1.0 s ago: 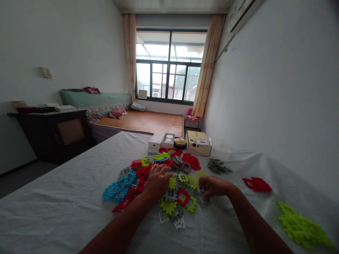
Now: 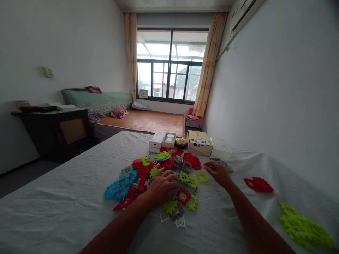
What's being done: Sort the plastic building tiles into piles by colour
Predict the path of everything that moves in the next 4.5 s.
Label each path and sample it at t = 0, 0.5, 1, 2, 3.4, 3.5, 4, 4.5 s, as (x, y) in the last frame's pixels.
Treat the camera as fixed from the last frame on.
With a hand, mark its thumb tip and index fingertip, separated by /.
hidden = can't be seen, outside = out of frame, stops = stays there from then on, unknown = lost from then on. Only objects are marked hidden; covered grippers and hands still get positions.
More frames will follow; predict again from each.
grey lattice tile: hidden (170, 189) (199, 162) hidden hidden hidden hidden hidden
grey gear tile: hidden hidden hidden hidden (216, 181) (216, 180) (224, 169) (221, 167)
lime green frame tile: (202, 178) (202, 178) (202, 178) (202, 178) (207, 182) (201, 190) stops
left hand: (177, 190)/(179, 189) (165, 178)/(168, 180) (166, 178)/(170, 180) stops
right hand: (206, 169)/(206, 168) (177, 193)/(175, 184) (204, 162)/(202, 161) (195, 179)/(190, 177) (212, 174)/(210, 177) (212, 173)/(209, 174) (230, 167)/(233, 163) (220, 169)/(222, 161)

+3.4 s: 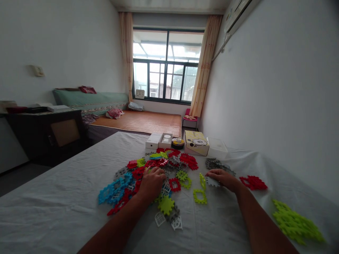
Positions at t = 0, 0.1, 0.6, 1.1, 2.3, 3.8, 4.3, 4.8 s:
grey gear tile: (212, 181) (213, 180) (220, 168) (217, 167) hidden hidden hidden hidden
lime green frame tile: (203, 182) (197, 191) (197, 191) (197, 191) (282, 209) hidden hidden hidden
lime green lattice gear tile: (182, 176) (182, 176) (182, 176) (182, 176) (182, 176) (178, 178) (244, 186) hidden
right hand: (209, 174)/(206, 177) (209, 173)/(205, 174) (225, 166)/(228, 163) (216, 169)/(218, 161) (276, 206)/(279, 202) (182, 183)/(178, 176) (245, 181)/(245, 182) (206, 189)/(202, 182)

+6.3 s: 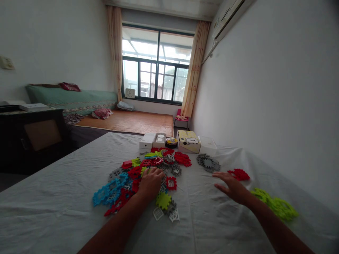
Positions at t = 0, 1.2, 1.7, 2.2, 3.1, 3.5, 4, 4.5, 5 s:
red ring gear tile: hidden hidden (183, 168) (194, 163) (208, 159) (208, 159) hidden hidden hidden
red gear tile: hidden hidden hidden hidden (180, 170) (180, 170) (209, 158) stops
right hand: (217, 186)/(213, 177) (195, 162)/(195, 155) (186, 173)/(186, 172) (196, 162)/(198, 159) (186, 173)/(182, 170) (183, 174)/(181, 173) (212, 157)/(211, 156) (207, 162)/(204, 158) (186, 177)/(182, 171)

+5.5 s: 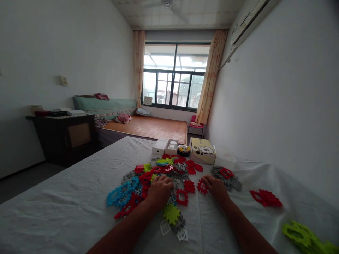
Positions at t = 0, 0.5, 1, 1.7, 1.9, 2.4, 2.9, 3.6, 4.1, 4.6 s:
red gear tile: (203, 186) (226, 173) (227, 173) hidden hidden hidden hidden hidden hidden hidden
red gear tile: (189, 186) (189, 186) (189, 186) (210, 170) (229, 172) (228, 173) (226, 171) (224, 171) (248, 166) hidden
right hand: (203, 178)/(202, 181) (231, 174)/(232, 171) (207, 177)/(204, 173) (212, 172)/(212, 168) (234, 171)/(236, 170) (235, 174)/(237, 172) (230, 175)/(232, 168) (223, 171)/(222, 167) (251, 172)/(248, 166) unknown

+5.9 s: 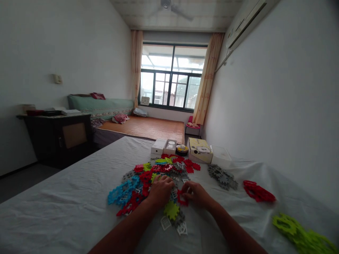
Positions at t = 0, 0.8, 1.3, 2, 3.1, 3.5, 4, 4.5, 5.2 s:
red square frame tile: (183, 196) (250, 179) hidden hidden hidden hidden hidden hidden hidden
grey gear tile: hidden hidden hidden hidden (176, 182) (177, 183) (184, 180) (219, 172) hidden
grey gear tile: hidden hidden hidden hidden hidden (188, 194) (188, 194) (188, 194) (194, 181)
left hand: (172, 189)/(174, 189) (170, 189)/(173, 190) (185, 213)/(187, 205) (187, 214)/(184, 206) (180, 197)/(176, 198) (178, 193)/(171, 197) stops
right hand: (185, 197)/(183, 193) (252, 178)/(252, 172) (230, 176)/(226, 169) (187, 185)/(183, 177) (192, 181)/(190, 176) (184, 184)/(182, 179) (187, 187)/(183, 174) (217, 171)/(219, 168) (199, 181)/(195, 175)

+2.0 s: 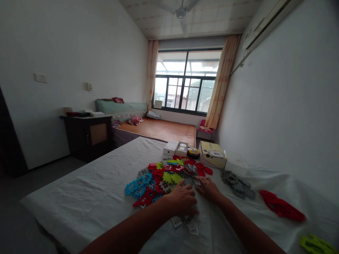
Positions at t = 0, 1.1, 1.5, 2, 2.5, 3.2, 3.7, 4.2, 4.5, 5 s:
grey gear tile: hidden (187, 183) (189, 183) (195, 182) (233, 178) hidden hidden hidden hidden hidden
grey gear tile: hidden hidden (199, 196) (199, 196) (199, 196) (206, 184) (209, 181) (236, 177) hidden hidden
left hand: (198, 215)/(194, 207) (191, 198)/(187, 198) (189, 193)/(182, 196) (190, 195)/(183, 197) (190, 194)/(183, 197) (190, 194)/(182, 197) (190, 194)/(182, 197) (189, 194)/(182, 196) (189, 194)/(183, 197) (182, 178)/(181, 179)
right hand: (198, 187)/(194, 179) (204, 184)/(202, 178) (196, 186)/(193, 181) (198, 189)/(194, 176) (231, 177)/(233, 173) (211, 184)/(207, 178) (208, 185)/(206, 182) (240, 174)/(238, 173) (225, 174)/(224, 171) (193, 189)/(189, 189)

